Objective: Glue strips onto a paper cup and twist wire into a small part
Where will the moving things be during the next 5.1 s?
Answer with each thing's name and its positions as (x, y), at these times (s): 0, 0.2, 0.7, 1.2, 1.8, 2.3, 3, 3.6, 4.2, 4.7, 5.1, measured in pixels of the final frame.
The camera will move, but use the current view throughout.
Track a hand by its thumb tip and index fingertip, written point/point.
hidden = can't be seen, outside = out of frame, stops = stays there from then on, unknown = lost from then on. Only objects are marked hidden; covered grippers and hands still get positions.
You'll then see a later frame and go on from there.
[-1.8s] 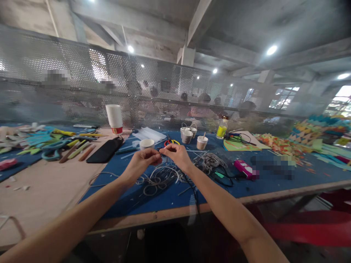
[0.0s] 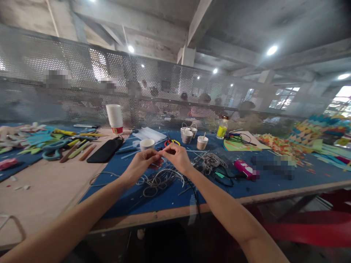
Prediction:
right hand: (160, 152)/(162, 154) (160, 151)/(162, 154) (166, 145)/(169, 149) (170, 143)/(171, 147) (165, 145)/(168, 150) (163, 148)/(165, 151) (162, 150)/(162, 152) stops

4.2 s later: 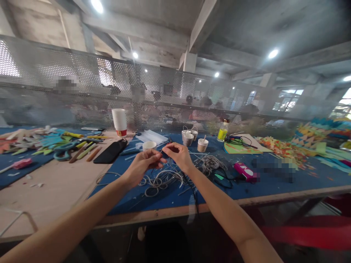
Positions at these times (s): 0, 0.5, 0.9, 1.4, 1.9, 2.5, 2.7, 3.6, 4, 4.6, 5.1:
left hand: (162, 155)/(161, 156) (164, 154)/(162, 156) (163, 155)/(162, 156) (162, 157)/(161, 157) (165, 154)/(164, 156) (169, 150)/(168, 152) (169, 152)/(167, 153) (169, 153)/(167, 154) (169, 153)/(167, 154) (169, 153)/(167, 156) (170, 155)/(169, 157)

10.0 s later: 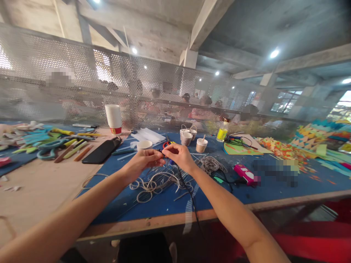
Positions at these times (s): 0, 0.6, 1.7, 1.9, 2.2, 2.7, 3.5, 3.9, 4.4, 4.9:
left hand: (164, 155)/(163, 157) (156, 145)/(161, 150) (164, 155)/(163, 155) (165, 157)/(163, 157) (164, 157)/(164, 157) (167, 158)/(166, 160) (163, 154)/(162, 156) stops

